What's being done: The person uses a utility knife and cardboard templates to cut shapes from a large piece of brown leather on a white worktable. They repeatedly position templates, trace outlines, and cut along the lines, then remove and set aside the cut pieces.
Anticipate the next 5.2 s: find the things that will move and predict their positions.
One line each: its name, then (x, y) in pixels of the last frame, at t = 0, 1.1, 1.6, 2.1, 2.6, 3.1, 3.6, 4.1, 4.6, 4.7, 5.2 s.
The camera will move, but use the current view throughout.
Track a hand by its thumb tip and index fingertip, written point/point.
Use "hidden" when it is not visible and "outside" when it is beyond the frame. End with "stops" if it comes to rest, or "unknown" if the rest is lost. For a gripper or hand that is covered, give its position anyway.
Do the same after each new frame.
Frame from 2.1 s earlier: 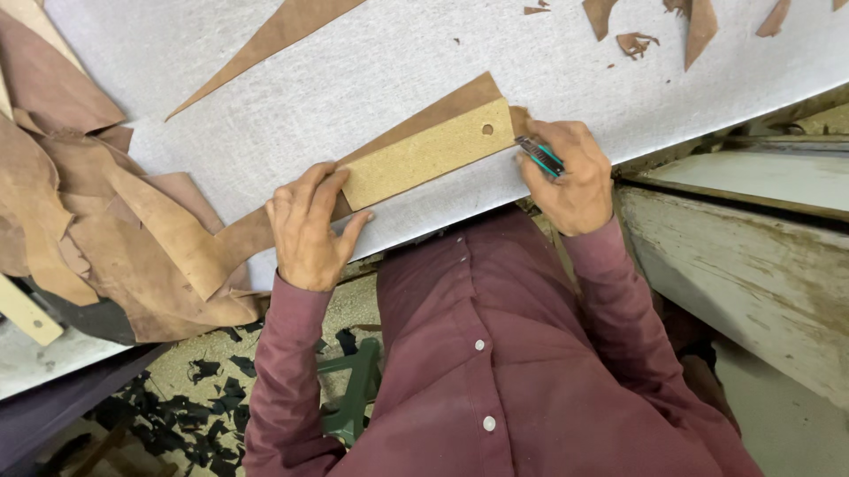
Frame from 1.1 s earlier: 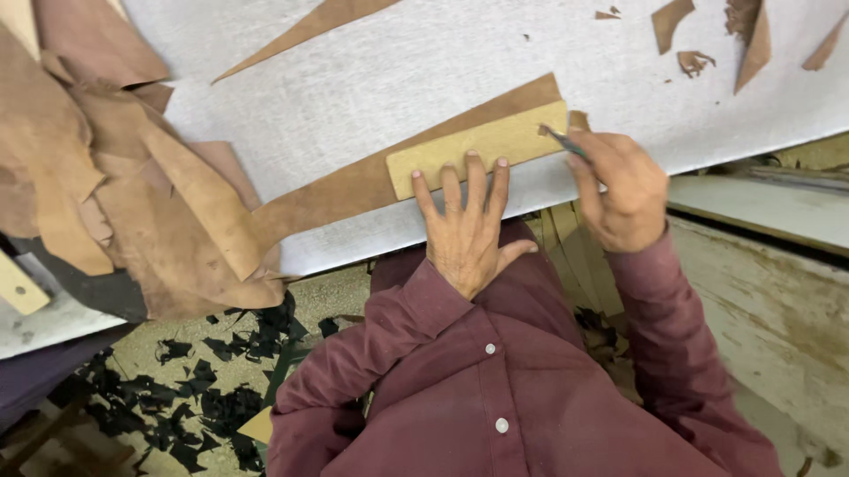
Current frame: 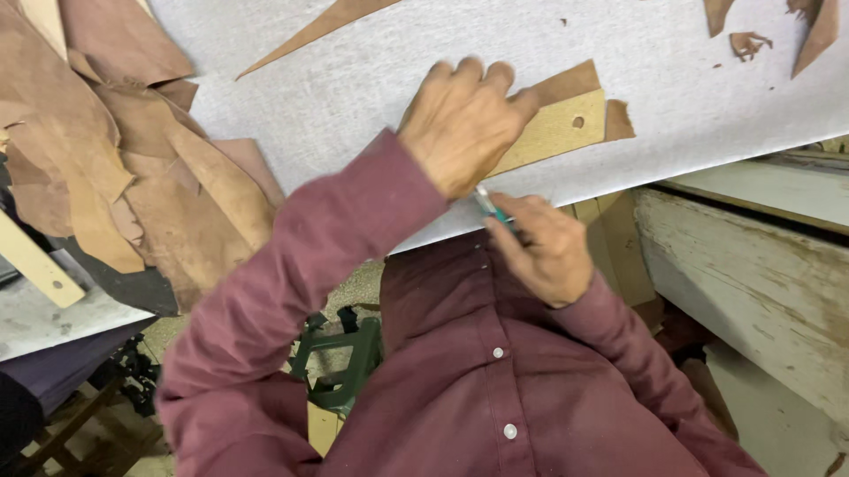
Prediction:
teal utility knife: (495, 209) (614, 109) (597, 221) (555, 189) (747, 113) (630, 16) outside outside outside outside outside
narrow cardboard template: (528, 138) (541, 178) (543, 180) (521, 191) (683, 110) (575, 53) (444, 1) (443, 6) (448, 1) (445, 19) (439, 42)
large irregular brown leather piece: (183, 236) (183, 236) (183, 236) (183, 236) (291, 250) (292, 220) (223, 213) stops
rectangular brown leather strip: hidden (510, 147) (525, 224) hidden hidden hidden hidden hidden hidden hidden hidden
small leather end scrap: (618, 121) (598, 107) (785, 35) stops
left hand: (492, 118)/(518, 86) (491, 240)/(505, 214) (520, 246)/(519, 197) unknown
right hand: (494, 221)/(496, 194) (585, 122)/(603, 122) (573, 222)/(577, 191) (537, 210)/(549, 170) (709, 109)/(713, 99) (615, 16)/(595, 5) outside outside outside outside outside

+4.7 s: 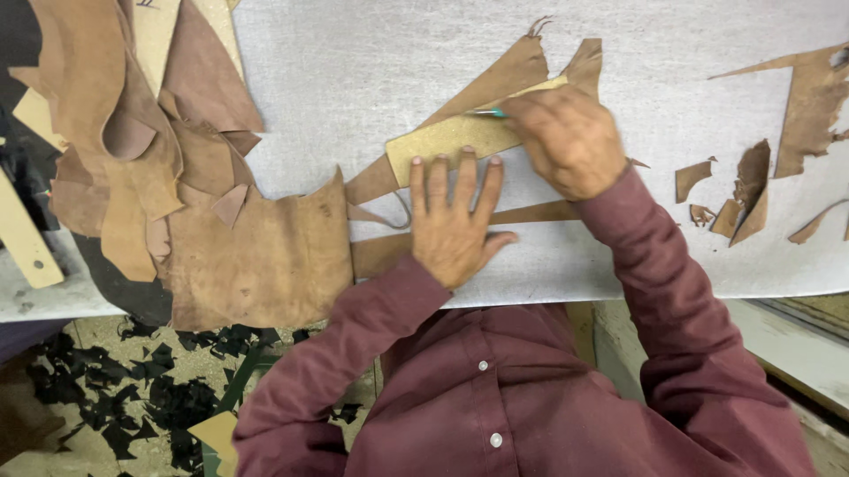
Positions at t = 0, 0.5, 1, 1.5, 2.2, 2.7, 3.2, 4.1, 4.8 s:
teal utility knife: (496, 114) (503, 108) (560, 89) (519, 236) (580, 249) (536, 235) (693, 204) (544, 207) (515, 210)
narrow cardboard template: (475, 133) (469, 142) (475, 130) (500, 126) (504, 142) (524, 211) (627, 168) (691, 168) (691, 168)
large irregular brown leather piece: (259, 258) (259, 258) (259, 258) (259, 258) (259, 258) (253, 255) (269, 248) (333, 253) (382, 207)
left hand: (511, 234)/(481, 162) (528, 253)/(479, 165) (472, 151)/(515, 98) (479, 117)/(521, 102) (465, 186)/(490, 152) (419, 153)/(396, 155) (404, 225)/(388, 176) (345, 193)/(337, 180) (378, 149)/(357, 102)
right hand: (516, 125)/(509, 105) (532, 107)/(508, 93) (570, 117)/(574, 97) (517, 227)/(525, 211) (546, 247)/(567, 226) (510, 228)/(544, 188) (642, 195)/(667, 190) (517, 212)/(542, 191) (500, 210)/(515, 203)

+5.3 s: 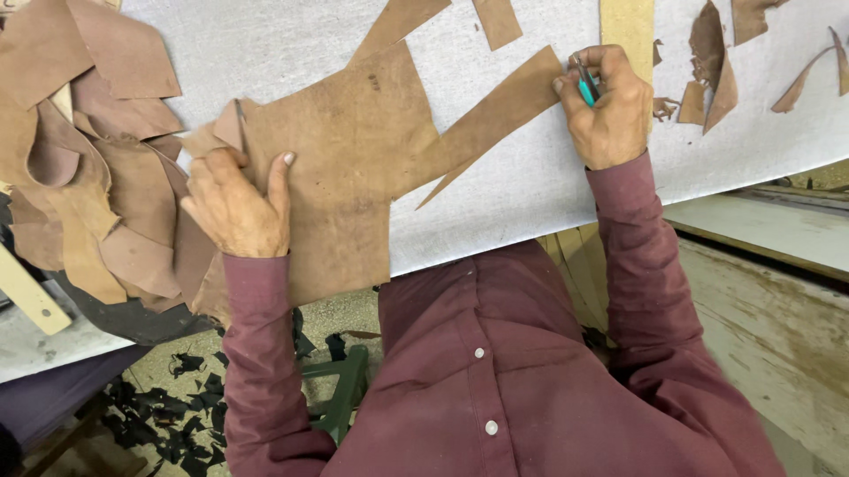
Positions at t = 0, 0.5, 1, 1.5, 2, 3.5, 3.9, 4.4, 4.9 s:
teal utility knife: (585, 85) (533, 98) (417, 136) (555, 98) (516, 84) (497, 97) (630, 39) (558, 214) (495, 184)
large irregular brown leather piece: (332, 179) (307, 175) (303, 175) (300, 180) (306, 176) (306, 176) (306, 176) (306, 176) (323, 174)
short brown leather strip: (501, 109) (467, 104) (467, 104) (479, 102) (459, 123) (447, 150) (468, 128) (289, 218) hidden
long thin triangular leather offcut: (451, 179) (451, 179) (451, 179) (451, 179) (451, 179) (451, 179) (451, 179) (451, 179) (530, 111)
left hand: (289, 157)/(240, 161) (253, 176)/(227, 180) (364, 176)/(387, 135) (421, 159)/(419, 131) (440, 185)/(433, 149) (419, 155)/(383, 123) (426, 157)/(391, 129) (299, 197)/(299, 184) (303, 163)/(244, 143)
right hand: (567, 81)/(578, 65) (521, 113)/(530, 85) (433, 162)/(423, 134) (546, 105)/(548, 92) (486, 102)/(463, 89) (474, 126)/(450, 115) (590, 62)/(573, 57) (522, 200)/(541, 176) (481, 186)/(482, 163)

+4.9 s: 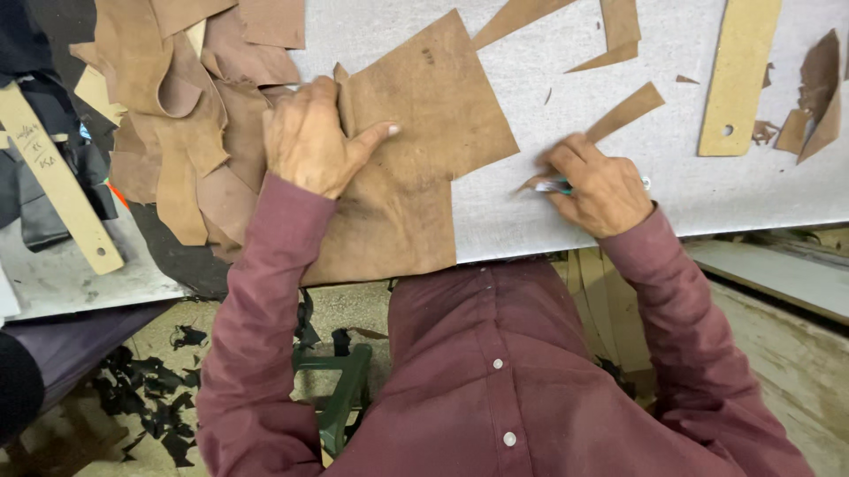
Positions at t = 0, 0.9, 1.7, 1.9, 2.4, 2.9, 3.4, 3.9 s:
teal utility knife: (564, 187) (755, 5) (665, 138) (627, 171) (625, 164) (627, 125) (578, 223) (575, 219)
large irregular brown leather piece: (398, 152) (527, 72) (439, 147) (451, 182) (460, 162) (478, 160) (462, 169) (452, 163)
long thin triangular leather offcut: (613, 119) hidden hidden (646, 138) (637, 138) (805, 35) stops
triangular leather scrap with frayed tip: (520, 15) (520, 15) (520, 15) (520, 15) (520, 15) (520, 15) outside outside
left hand: (382, 139)/(329, 111) outside (319, 243)/(286, 236) (366, 299)/(311, 274) (404, 142)/(371, 130) (448, 83)/(415, 30) (456, 45)/(451, 14) outside
right hand: (548, 187)/(555, 164) (689, 25)/(722, 19) (622, 120)/(622, 104) (586, 158)/(594, 144) (605, 168)/(615, 147) (607, 103)/(619, 94) (525, 199)/(558, 150) (522, 196)/(556, 150)

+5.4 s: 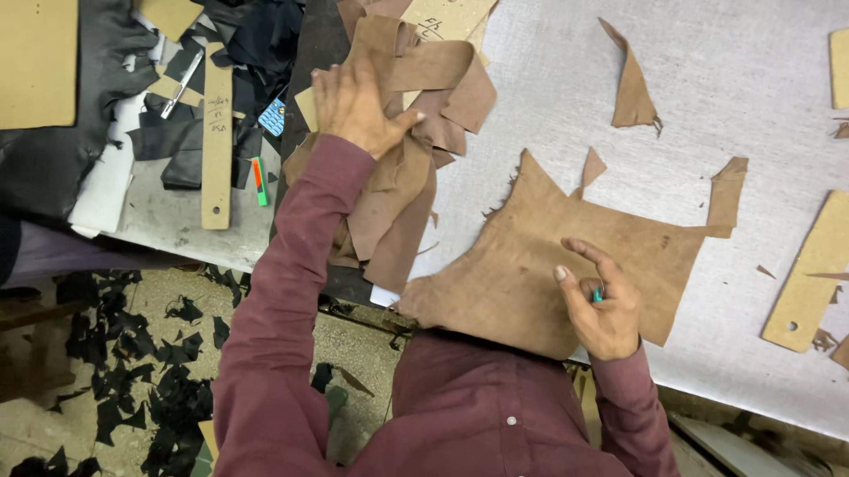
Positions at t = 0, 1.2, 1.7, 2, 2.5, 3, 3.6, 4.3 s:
teal utility knife: (597, 294) hidden hidden (827, 266) (709, 316) (663, 334) (663, 350) (555, 212)
wide cardboard template with handwriting: (444, 20) hidden hidden (717, 183) (597, 252) (587, 250) (578, 247) (589, 253)
stack of wide rectangular leather pieces: (444, 73) hidden (542, 83) (499, 78) (508, 102) stops
left hand: (414, 109)/(359, 51) (417, 168)/(430, 149) (523, 109)/(527, 62) (478, 67)/(486, 52) (507, 246)/(516, 220) (492, 255)/(513, 216) (486, 257)/(501, 207) (561, 364)/(564, 281)

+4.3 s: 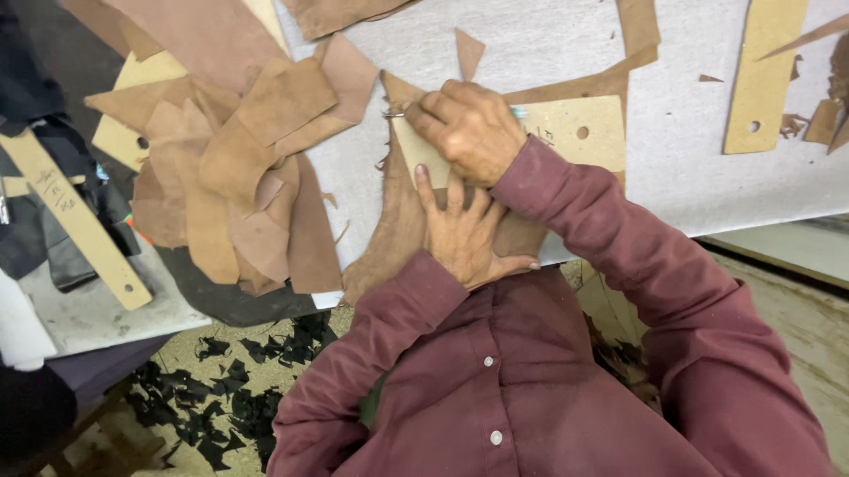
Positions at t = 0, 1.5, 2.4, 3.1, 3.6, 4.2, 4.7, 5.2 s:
teal utility knife: (458, 114) (413, 175) (450, 209) (738, 181) (645, 144) (739, 201) (580, 245) (642, 195)
wide cardboard template with handwriting: (517, 139) (528, 147) (535, 151) (524, 150) (535, 226) (639, 162) (754, 116) (754, 116)
stack of wide rectangular leather pieces: (338, 12) (338, 12) (338, 12) (338, 12) (338, 12) (354, 7) (531, 238) (517, 150)
left hand: (538, 265)/(507, 179) (486, 125)/(530, 115) (492, 130)/(533, 119) (466, 118)/(511, 122) (503, 265)/(528, 208) outside (508, 228)/(539, 223) (420, 169)/(435, 152)
right hand: (429, 125)/(410, 105) (423, 196)/(427, 175) (479, 230)/(456, 199) (696, 185)/(678, 169) (624, 131)/(645, 109) (687, 196)/(693, 194) (552, 250)/(556, 202) (618, 169)/(655, 129)

